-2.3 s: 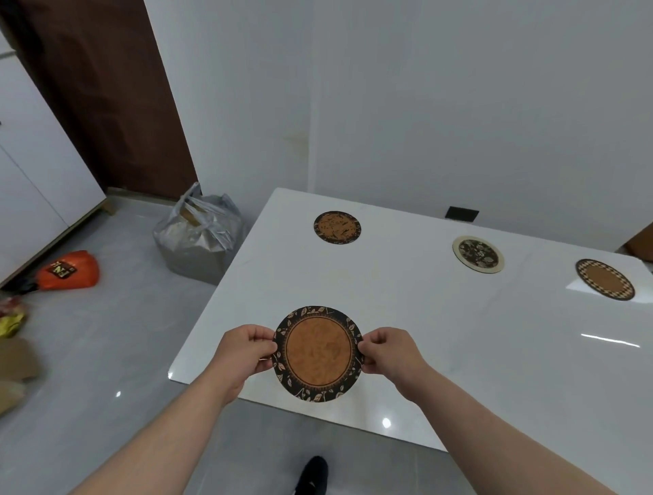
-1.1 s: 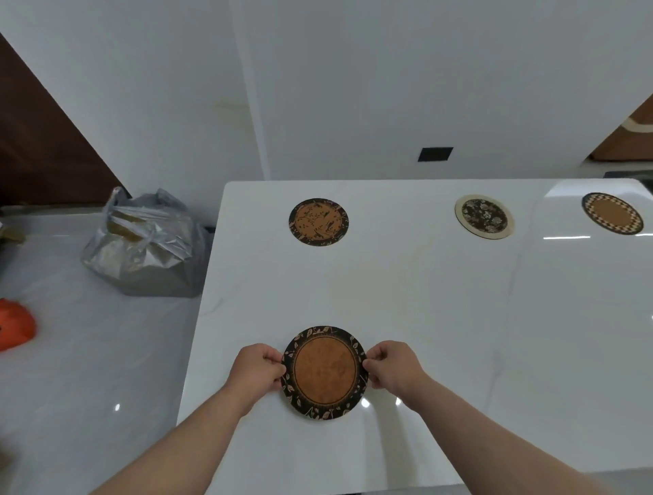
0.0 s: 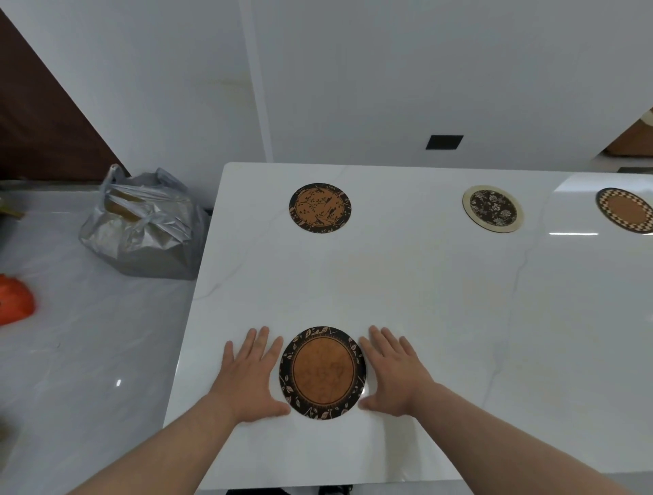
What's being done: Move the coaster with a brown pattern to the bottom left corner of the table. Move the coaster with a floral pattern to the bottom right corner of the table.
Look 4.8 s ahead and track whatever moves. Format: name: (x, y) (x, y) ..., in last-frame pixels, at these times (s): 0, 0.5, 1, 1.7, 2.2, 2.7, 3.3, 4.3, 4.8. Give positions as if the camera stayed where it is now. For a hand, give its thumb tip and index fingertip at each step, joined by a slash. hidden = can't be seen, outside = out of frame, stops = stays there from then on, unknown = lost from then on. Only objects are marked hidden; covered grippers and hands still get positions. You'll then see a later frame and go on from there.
brown coaster with black leaf-patterned rim: (322, 373) (322, 370) (323, 367) (323, 367) (323, 366) (324, 356) stops
left hand: (292, 404)/(279, 332) (293, 395)/(286, 332) (294, 393)/(287, 330) (294, 392)/(284, 330) (301, 394)/(292, 335) (278, 365)/(268, 332) (262, 333)/(262, 299) (367, 401)/(374, 361) (621, 436)/(612, 400)
right hand: (359, 400)/(362, 333) (357, 390)/(359, 333) (358, 387)/(359, 332) (358, 382)/(359, 329) (353, 388)/(355, 331) (382, 362)/(383, 333) (405, 321)/(397, 296) (568, 474)/(552, 425) outside

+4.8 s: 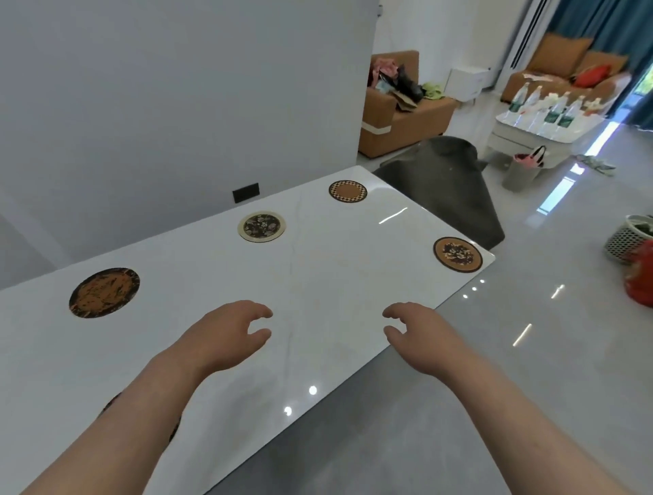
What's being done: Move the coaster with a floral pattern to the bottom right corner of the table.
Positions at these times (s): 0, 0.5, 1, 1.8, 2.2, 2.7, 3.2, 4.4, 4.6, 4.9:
orange-ringed coaster with black floral center: (457, 254) (457, 254) (457, 254) (457, 254) (457, 254) (457, 252) (456, 250) (420, 250) stops
left hand: (270, 324)/(273, 308) (373, 285)/(373, 276) (411, 260)/(409, 256) (440, 228)/(435, 226) (443, 239)/(433, 238) (448, 257)/(447, 262) (449, 254)/(445, 248) (408, 258)/(409, 250) (419, 260)/(391, 252) (424, 269)/(389, 251)
right hand: (389, 325)/(383, 311) (472, 298)/(461, 289) (499, 275)/(490, 267) (504, 228)/(496, 227) (498, 227)/(488, 227) (477, 243)/(470, 243) (469, 240)/(467, 239) (432, 238)/(428, 237) (436, 244)/(425, 228) (441, 251)/(423, 231)

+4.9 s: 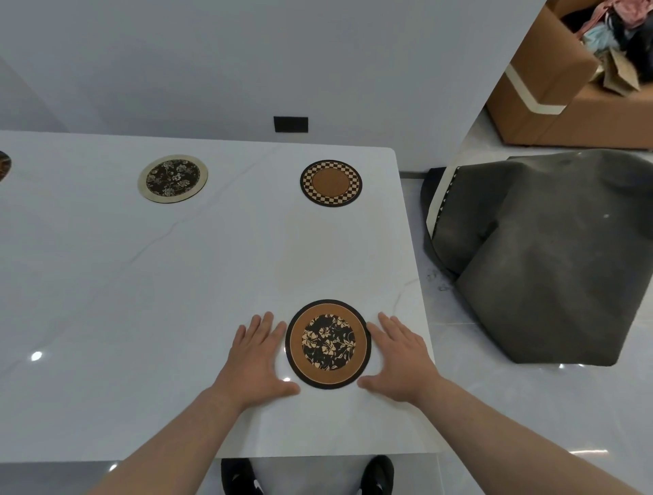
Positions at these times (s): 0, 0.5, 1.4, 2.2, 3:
orange-ringed coaster with black floral center: (328, 344) (327, 341) (331, 337) (332, 336) (343, 349)
left hand: (300, 382)/(282, 315) (298, 366)/(284, 315) (304, 364)/(286, 314) (314, 369)/(294, 313) (256, 326)/(243, 297)
right hand: (355, 373)/(369, 316) (354, 365)/(367, 315) (361, 351)/(371, 313) (354, 359)/(368, 312) (389, 283)/(375, 264)

